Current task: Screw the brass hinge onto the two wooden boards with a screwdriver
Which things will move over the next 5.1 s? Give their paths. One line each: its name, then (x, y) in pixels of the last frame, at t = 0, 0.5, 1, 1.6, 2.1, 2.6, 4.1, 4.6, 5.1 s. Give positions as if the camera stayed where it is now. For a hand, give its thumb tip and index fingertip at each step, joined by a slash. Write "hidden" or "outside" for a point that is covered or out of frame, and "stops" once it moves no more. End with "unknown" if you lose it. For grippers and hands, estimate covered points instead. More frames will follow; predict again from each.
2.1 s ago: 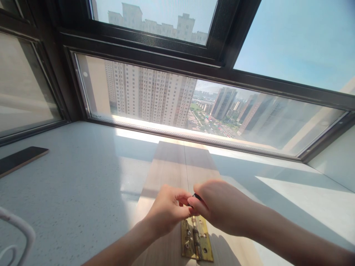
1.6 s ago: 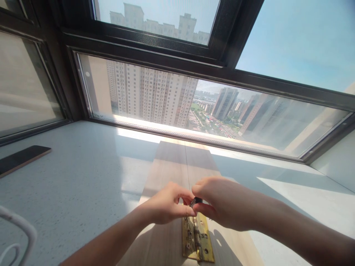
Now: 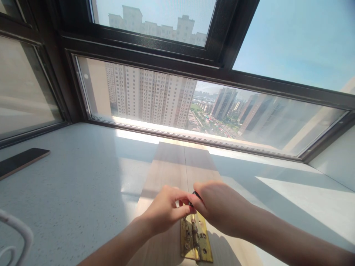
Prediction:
black-handled screwdriver: (195, 197) (194, 199) (194, 200) (195, 202) (194, 198) (190, 199) (195, 205) (189, 214) (192, 206)
left hand: (191, 210)/(196, 216) (191, 211)/(192, 220) (190, 211)/(192, 219) (196, 210)/(197, 219) (192, 205)/(191, 216) (192, 207)/(192, 215) (202, 214)/(198, 207) (199, 218)/(189, 203) (214, 212)/(201, 211)
right hand: (193, 196)/(202, 209) (191, 200)/(207, 212) (194, 201)/(203, 214) (203, 206)/(205, 210) (196, 200)/(208, 211) (184, 207)/(184, 190) (273, 226)/(263, 224) unknown

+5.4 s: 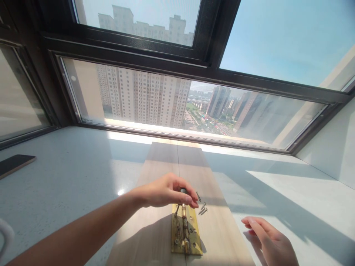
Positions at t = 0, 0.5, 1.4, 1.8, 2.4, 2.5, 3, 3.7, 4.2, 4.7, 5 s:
black-handled screwdriver: (181, 197) (179, 207) (179, 198) (183, 193) (185, 195) (185, 195) (179, 209) (177, 210) (175, 210) (172, 211) (174, 209)
left hand: (194, 203)/(199, 205) (209, 193)/(214, 196) (198, 179)/(203, 175) (199, 183)/(188, 195) (199, 211)/(194, 170) (199, 218)/(194, 171) (153, 174)/(157, 170) (154, 178)/(158, 178) (152, 179)/(156, 182) (151, 181)/(155, 186) (151, 180)/(155, 186)
right hand: (249, 220)/(243, 223) (249, 219)/(244, 224) (250, 218)/(244, 225) (251, 218)/(246, 221) (180, 194)/(199, 211) (180, 196)/(194, 210) (182, 201)/(193, 204) (176, 209)/(188, 215) (178, 205)/(187, 208) (173, 203)/(179, 204) (177, 199)/(185, 203)

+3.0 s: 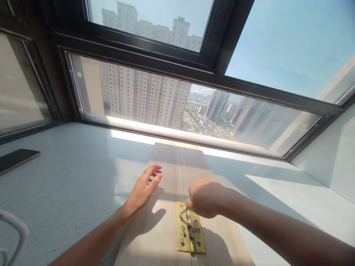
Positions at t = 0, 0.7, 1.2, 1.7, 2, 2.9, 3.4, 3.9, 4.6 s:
left hand: (161, 175)/(163, 171) (161, 178)/(164, 178) (158, 179)/(161, 182) (157, 180)/(161, 185) stops
right hand: (189, 202)/(199, 204) (184, 209)/(194, 215) (185, 205)/(193, 209) (181, 203)/(185, 204) (184, 199)/(191, 203) (185, 204)/(193, 209) (184, 206)/(189, 203) (190, 211)/(189, 216) (180, 205)/(183, 207)

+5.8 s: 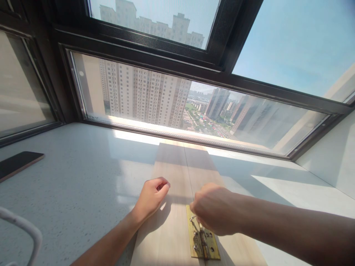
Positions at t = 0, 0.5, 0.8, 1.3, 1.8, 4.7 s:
black-handled screwdriver: (195, 216) (194, 216) (195, 215) (194, 216) (193, 216) (196, 202)
left hand: (167, 185)/(170, 191) (168, 185)/(170, 191) (167, 185)/(170, 191) (168, 185)/(170, 190) (167, 185)/(170, 190) (194, 213)/(188, 223)
right hand: (208, 220)/(210, 221) (200, 213)/(202, 215) (197, 210)/(205, 216) (201, 220)/(205, 220) (198, 214)/(197, 215) (198, 208)/(204, 204)

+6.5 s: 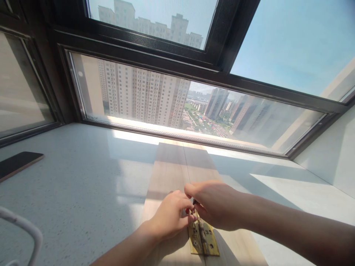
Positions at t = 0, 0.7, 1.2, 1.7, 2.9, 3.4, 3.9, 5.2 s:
black-handled screwdriver: (195, 202) (196, 204) (196, 204) hidden (247, 215) (246, 214) (239, 225) (235, 227)
metal screw: (191, 215) hidden hidden hidden hidden (216, 209) stops
right hand: (199, 212)/(196, 205) (191, 210)/(196, 203) (191, 207)/(197, 203) (194, 209)/(200, 208) (248, 207)/(245, 213) (248, 207)/(244, 211) (236, 225)/(235, 228) (231, 228)/(229, 226)

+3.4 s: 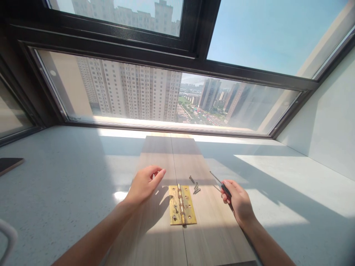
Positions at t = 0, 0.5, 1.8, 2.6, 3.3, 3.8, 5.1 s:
black-handled screwdriver: (223, 187) (214, 195) (211, 198) (183, 196) (178, 204) stops
left hand: (164, 169)/(164, 176) (159, 182)/(150, 196) (159, 186)/(156, 195) (158, 187)/(156, 194) (176, 213)/(186, 206) (178, 205)/(188, 206) (183, 208)/(184, 210)
right hand: (223, 180)/(222, 185) (211, 196)/(211, 198) (207, 199)/(206, 198) (177, 195)/(183, 202) (173, 208)/(175, 207) (173, 204)/(186, 216) (175, 211)/(188, 211)

